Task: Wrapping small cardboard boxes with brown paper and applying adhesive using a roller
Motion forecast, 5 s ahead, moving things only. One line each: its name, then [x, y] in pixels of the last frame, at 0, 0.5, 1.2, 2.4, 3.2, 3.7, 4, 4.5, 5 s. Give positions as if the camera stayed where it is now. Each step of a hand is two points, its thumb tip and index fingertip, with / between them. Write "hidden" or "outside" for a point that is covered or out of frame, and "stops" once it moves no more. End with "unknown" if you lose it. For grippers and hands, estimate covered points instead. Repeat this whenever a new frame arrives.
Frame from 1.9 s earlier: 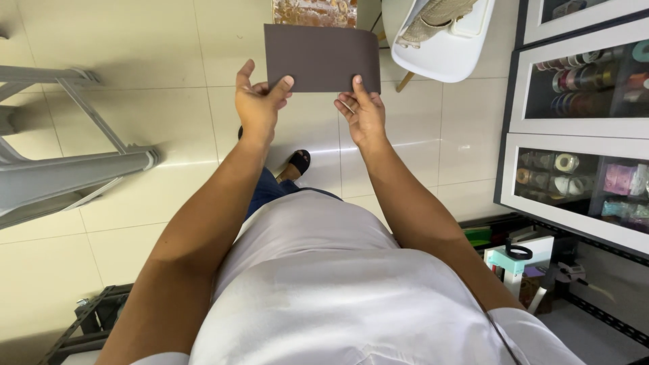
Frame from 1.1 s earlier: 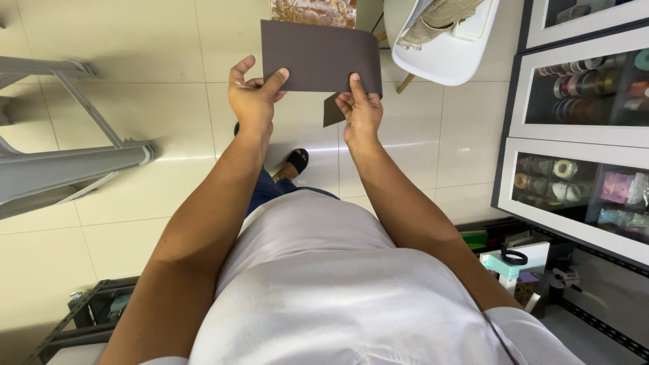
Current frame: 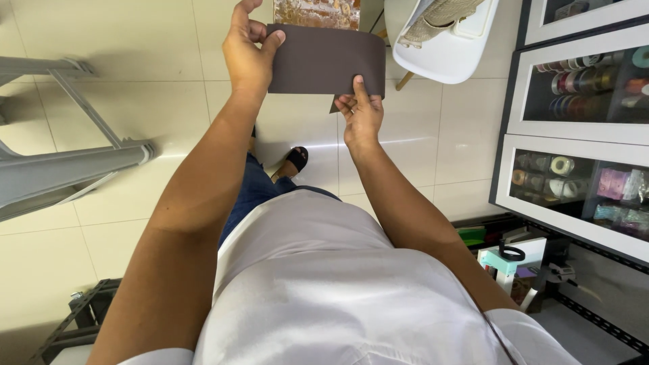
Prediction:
brown paper sheet: [326, 60] [326, 59] [323, 59] [323, 57] [325, 52] [316, 55] [317, 55] [322, 49] [323, 47]
red plastic squeegee: hidden hidden hidden hidden hidden outside outside [269, 27] [270, 64]
left hand: [279, 35]/[261, 5] [278, 31]/[253, 4] [293, 90]/[276, 72] [284, 78]/[276, 93] [303, 70]/[309, 60] [274, 52]/[270, 59] [272, 50]/[268, 57] stops
right hand: [359, 77]/[360, 89] [359, 75]/[363, 93] [391, 67]/[389, 87] [362, 74]/[373, 96] [366, 85]/[373, 106] unknown

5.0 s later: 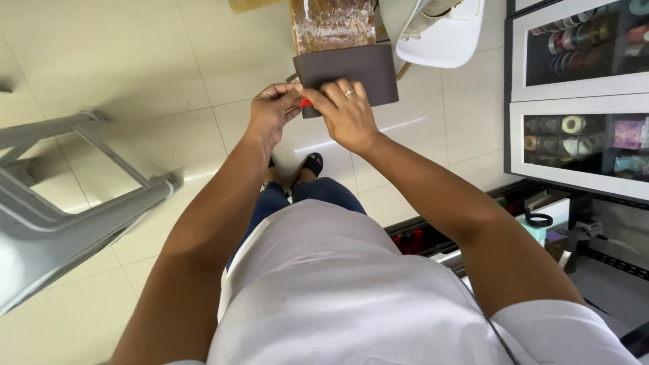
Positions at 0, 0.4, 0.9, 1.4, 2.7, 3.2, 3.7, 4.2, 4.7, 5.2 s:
red plastic squeegee: [306, 101] [310, 117] [299, 97] [301, 92] [356, 61] [303, 79] [322, 75] [372, 62] [387, 49] [341, 65]
right hand: [316, 96]/[304, 82] [323, 112]/[308, 101] [327, 91]/[299, 78] [323, 89]/[299, 78] [350, 73]/[364, 48] [329, 88]/[334, 62] [339, 93]/[345, 63] [361, 76]/[373, 49] [364, 71]/[380, 48] [344, 78]/[359, 55]

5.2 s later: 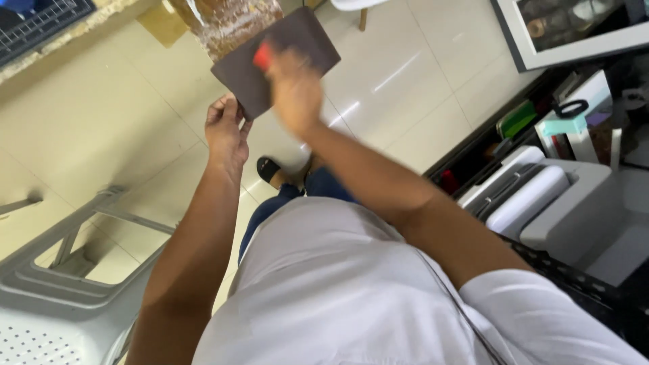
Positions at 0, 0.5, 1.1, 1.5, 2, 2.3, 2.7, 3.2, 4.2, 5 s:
brown paper sheet: [276, 63] [275, 59] [269, 65] [261, 73] [266, 71] [270, 73] [268, 69] [267, 68] [268, 67] [275, 71]
red plastic squeegee: [264, 56] [344, 43] [306, 113] [331, 102] [307, 69] [300, 48] [301, 56] [283, 36] [252, 63] [227, 75]
left hand: [230, 94]/[229, 97] [209, 85]/[205, 80] [271, 76]/[298, 57] [295, 57]/[308, 51] [276, 97]/[275, 76] [274, 96]/[273, 76] [272, 93]/[271, 73] [275, 92]/[246, 77] [275, 93]/[233, 90] [274, 96]/[230, 96]
right hand: [275, 67]/[274, 39] [344, 57]/[345, 33] [303, 119]/[312, 69] [333, 109]/[325, 81] [322, 54]/[305, 53] [311, 42]/[298, 37] [313, 39]/[293, 35] [293, 31]/[272, 23] [275, 57]/[251, 59] [260, 85]/[224, 66]

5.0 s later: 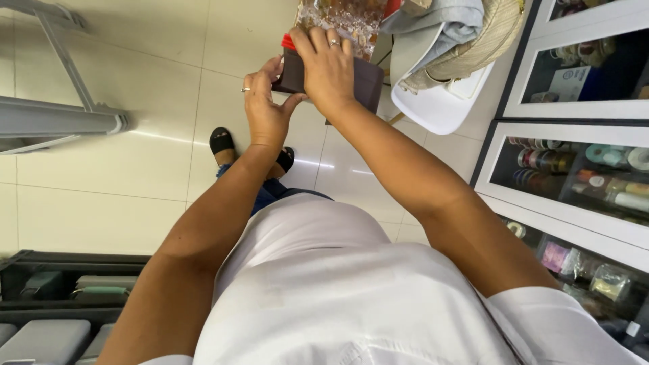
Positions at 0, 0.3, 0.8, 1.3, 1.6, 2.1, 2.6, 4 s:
red plastic squeegee: [290, 43] [329, 56] [326, 50] [341, 79] [298, 71] [364, 98] [338, 79] [280, 49]
left hand: [307, 94]/[278, 58] [308, 94]/[278, 58] [307, 94]/[280, 61] [291, 90]/[275, 52] [289, 91]/[276, 47] [291, 91]/[279, 45] [286, 82]/[277, 46] [289, 91]/[270, 49]
right hand: [304, 77]/[296, 35] [335, 62]/[328, 43] [336, 68]/[331, 39] [341, 95]/[353, 61] [317, 97]/[333, 64] [348, 105]/[367, 82] [329, 94]/[347, 72] [301, 76]/[283, 55]

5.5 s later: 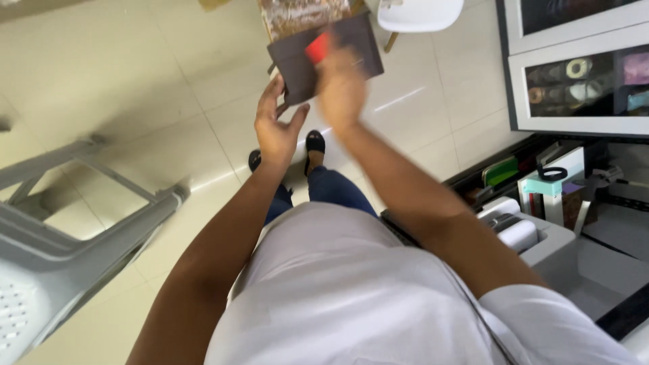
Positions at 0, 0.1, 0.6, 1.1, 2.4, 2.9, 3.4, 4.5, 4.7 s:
red plastic squeegee: [318, 49] [278, 58] [277, 63] [280, 83] [311, 53] [281, 70] [269, 34] [320, 46] [337, 50]
left hand: [298, 101]/[278, 74] [290, 102]/[279, 77] [285, 84]/[281, 79] [285, 80]/[280, 75] stops
right hand: [322, 56]/[331, 24] [304, 72]/[302, 37] [300, 67]/[279, 60] [304, 74]/[279, 68] [329, 64]/[309, 40] [306, 72]/[277, 64] [286, 60]/[272, 34] [332, 69]/[334, 42] [340, 65]/[347, 33]

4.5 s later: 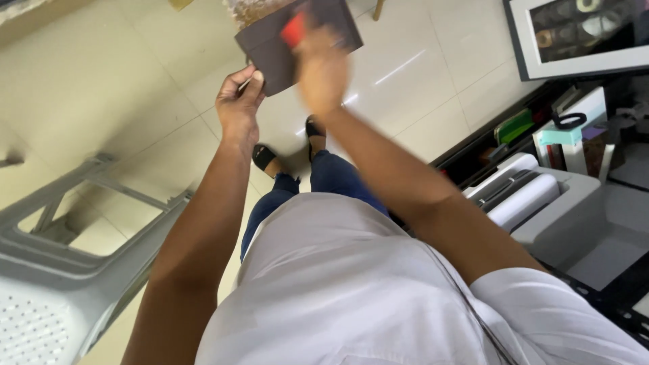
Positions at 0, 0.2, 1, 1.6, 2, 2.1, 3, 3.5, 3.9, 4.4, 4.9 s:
brown paper sheet: [294, 43] [297, 44] [297, 44] [307, 34] [305, 37] [304, 41] [288, 55] [286, 57] [293, 53] stops
red plastic squeegee: [294, 30] [311, 32] [351, 25] [291, 55] [302, 50] [358, 27] [346, 45] [340, 31] [337, 47] [317, 11] [268, 32]
left hand: [259, 72]/[255, 68] [259, 72]/[255, 68] [254, 70]/[253, 55] [301, 66]/[283, 48] [308, 67]/[282, 48] [307, 72]/[279, 51] [335, 28]/[338, 30] [330, 28]/[333, 30] [320, 40]/[317, 18] [292, 76]/[280, 57] [297, 75]/[259, 59]
right hand: [311, 53]/[308, 24] [318, 48]/[318, 12] [351, 46]/[355, 8] [319, 61]/[316, 30] [327, 59]/[323, 26] [359, 43]/[362, 11] [360, 35]/[349, 30] [359, 25]/[343, 27] [354, 31]/[335, 29] [325, 12]/[310, 1] [280, 30]/[269, 14]

